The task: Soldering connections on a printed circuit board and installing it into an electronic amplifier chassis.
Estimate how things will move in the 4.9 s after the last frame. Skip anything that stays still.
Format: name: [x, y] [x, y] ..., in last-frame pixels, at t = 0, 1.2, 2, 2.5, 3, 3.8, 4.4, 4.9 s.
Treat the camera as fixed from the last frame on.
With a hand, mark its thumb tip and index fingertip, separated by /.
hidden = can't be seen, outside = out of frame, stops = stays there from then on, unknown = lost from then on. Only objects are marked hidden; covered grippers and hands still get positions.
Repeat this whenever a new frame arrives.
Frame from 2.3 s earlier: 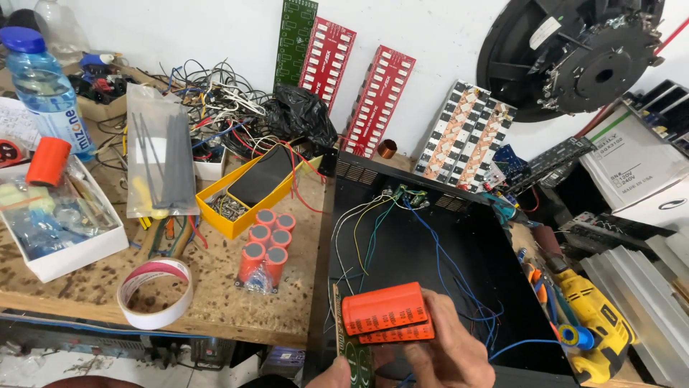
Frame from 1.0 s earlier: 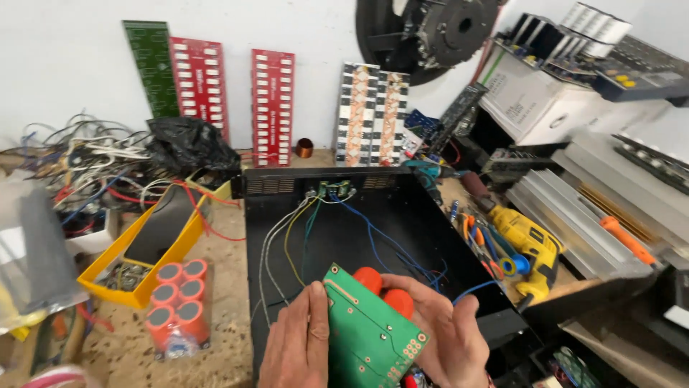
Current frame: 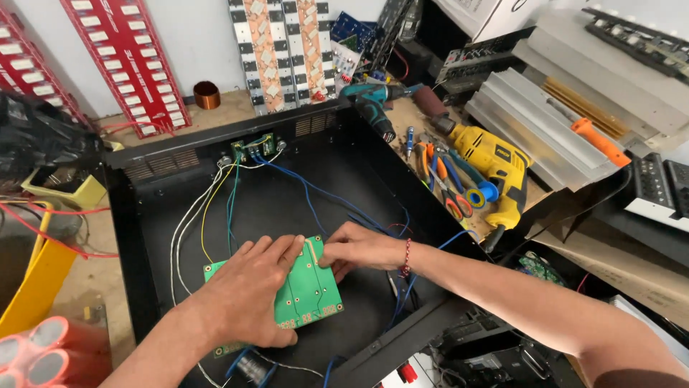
left hand: [292, 344]/[302, 239] outside [295, 277]/[301, 291] [308, 289]/[304, 305] [304, 287]/[302, 306] [311, 285]/[311, 288] [281, 341]/[291, 308] [298, 318]/[297, 329]
right hand: [318, 262]/[329, 272] [316, 269]/[330, 282] [320, 268]/[336, 281] [326, 267]/[330, 274] [326, 262]/[324, 266] [327, 280]/[330, 274] [340, 278]/[327, 279] [328, 282]/[337, 275]

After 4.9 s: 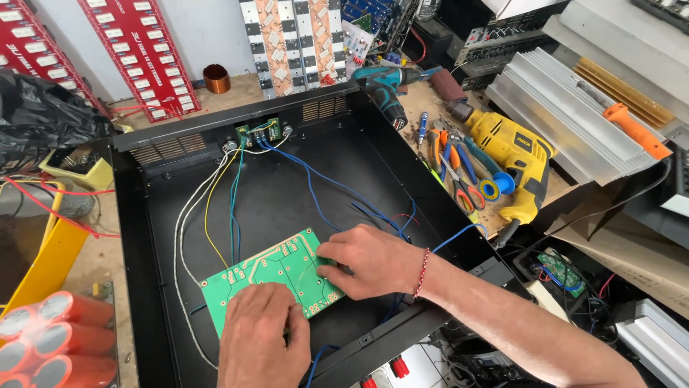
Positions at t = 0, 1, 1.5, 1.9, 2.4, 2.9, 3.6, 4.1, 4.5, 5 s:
orange-handled soldering iron: [621, 116] [621, 116] [624, 122] [552, 162] [402, 246] [386, 248] [382, 247] [381, 250] [381, 253] [382, 256]
left hand: [289, 305]/[287, 316] [276, 301]/[282, 274] [275, 298]/[291, 285] [273, 299]/[278, 305] [276, 295]/[278, 308] [274, 292]/[277, 307] [276, 293]/[278, 307] [282, 295]/[282, 306] stops
right hand: [321, 270]/[331, 264] [369, 231]/[363, 232] [621, 123]/[634, 138] unknown

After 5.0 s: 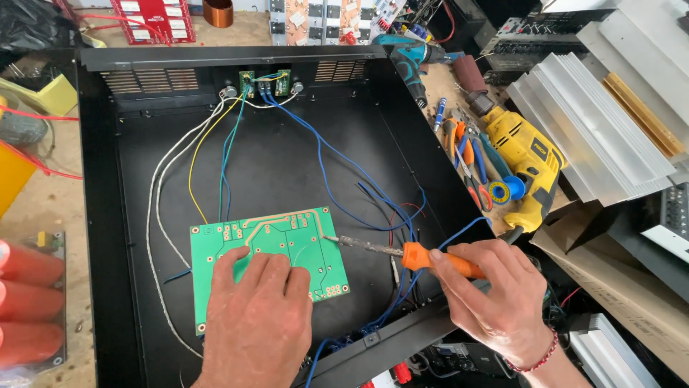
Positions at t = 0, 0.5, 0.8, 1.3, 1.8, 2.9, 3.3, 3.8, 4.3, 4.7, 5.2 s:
orange-handled soldering iron: [417, 257] [415, 261] [414, 262] [415, 262] [416, 259] [414, 254] [418, 253] [421, 248] [417, 241] [418, 239] [426, 222]
thin solder wire: [300, 253] [301, 252] [304, 251] [306, 249] [307, 248] [310, 247] [348, 262] [358, 276] stops
left hand: [291, 279]/[291, 292] [289, 275]/[292, 292] [288, 278]/[293, 292] [288, 280]/[296, 284] [288, 281]/[297, 285] [287, 280]/[299, 281] [289, 285]/[308, 276] [303, 291]/[314, 288] [299, 280]/[317, 281] [296, 283]/[315, 279] [297, 290]/[318, 268]
right hand: [440, 263]/[432, 252] [441, 268]/[433, 258] [448, 270]/[431, 261] [454, 271]/[429, 253] [432, 274]/[426, 245] [431, 261]/[426, 243] [431, 263]/[428, 243] [431, 262]/[429, 241] [430, 258]/[429, 231] [432, 256]/[430, 231] [443, 239]/[440, 216]

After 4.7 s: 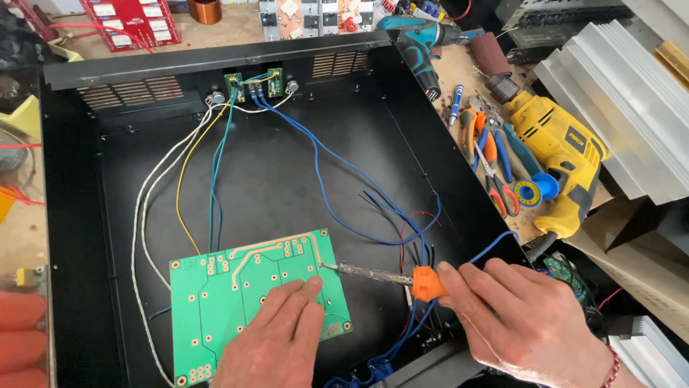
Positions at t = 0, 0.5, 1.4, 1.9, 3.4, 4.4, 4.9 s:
green circuit board with orange capacitors: [259, 303] [261, 305] [263, 305] [267, 297] [265, 296] stops
orange-handled soldering iron: [427, 283] [438, 263] [448, 282] [449, 290] [425, 319] [422, 330] [425, 329]
thin solder wire: [357, 321] [357, 321] [357, 321] [357, 321] [303, 278] [310, 275] [316, 271]
left hand: [289, 323]/[312, 316] [292, 330]/[315, 302] [293, 329]/[312, 313] [300, 325]/[307, 326] [267, 310]/[263, 323] [270, 325]/[280, 310] [276, 324]/[289, 312]
right hand: [447, 295]/[444, 265] [460, 276]/[455, 249] [464, 300]/[467, 271] [467, 305]/[467, 277] [444, 334]/[444, 308] [435, 347]/[440, 325] [442, 347]/[445, 325]

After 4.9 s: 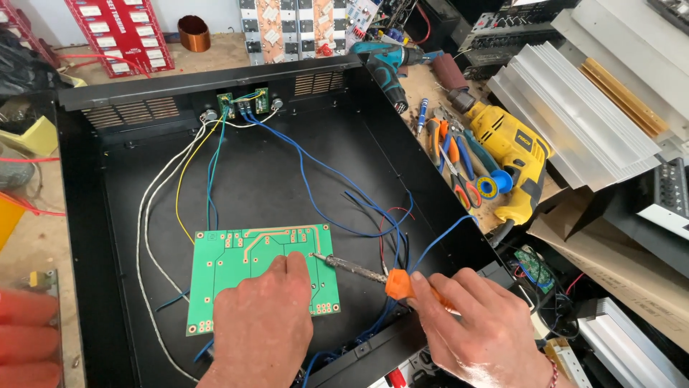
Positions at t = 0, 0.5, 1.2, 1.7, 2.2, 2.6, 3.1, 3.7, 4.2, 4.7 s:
thin solder wire: [308, 255] [309, 254] [288, 261] [300, 258] [304, 258] stops
left hand: [275, 304]/[286, 292] [279, 304]/[291, 286] [265, 293]/[276, 292] [279, 281]/[279, 286] [285, 275]/[283, 288] [286, 274]/[283, 288] [286, 272]/[284, 283] [291, 267]/[288, 278] [294, 267]/[291, 278] [294, 264]/[292, 273]

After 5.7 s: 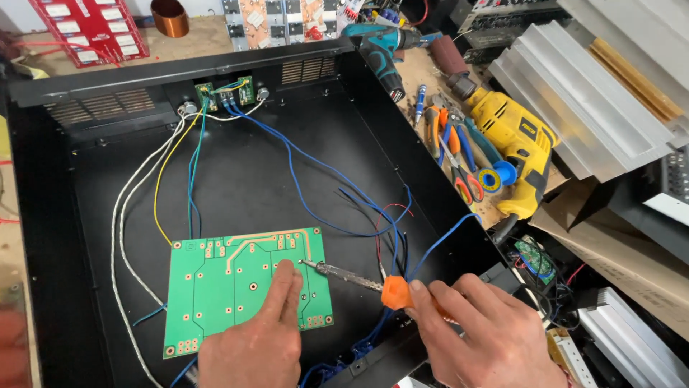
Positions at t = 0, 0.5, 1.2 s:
orange-handled soldering iron: [397, 292] [397, 290] [473, 268]
left hand: [266, 330]/[286, 271] [271, 329]/[279, 304] [265, 329]/[280, 307]
right hand: [416, 302]/[415, 287] [420, 294]/[415, 288] [483, 288]/[494, 266]

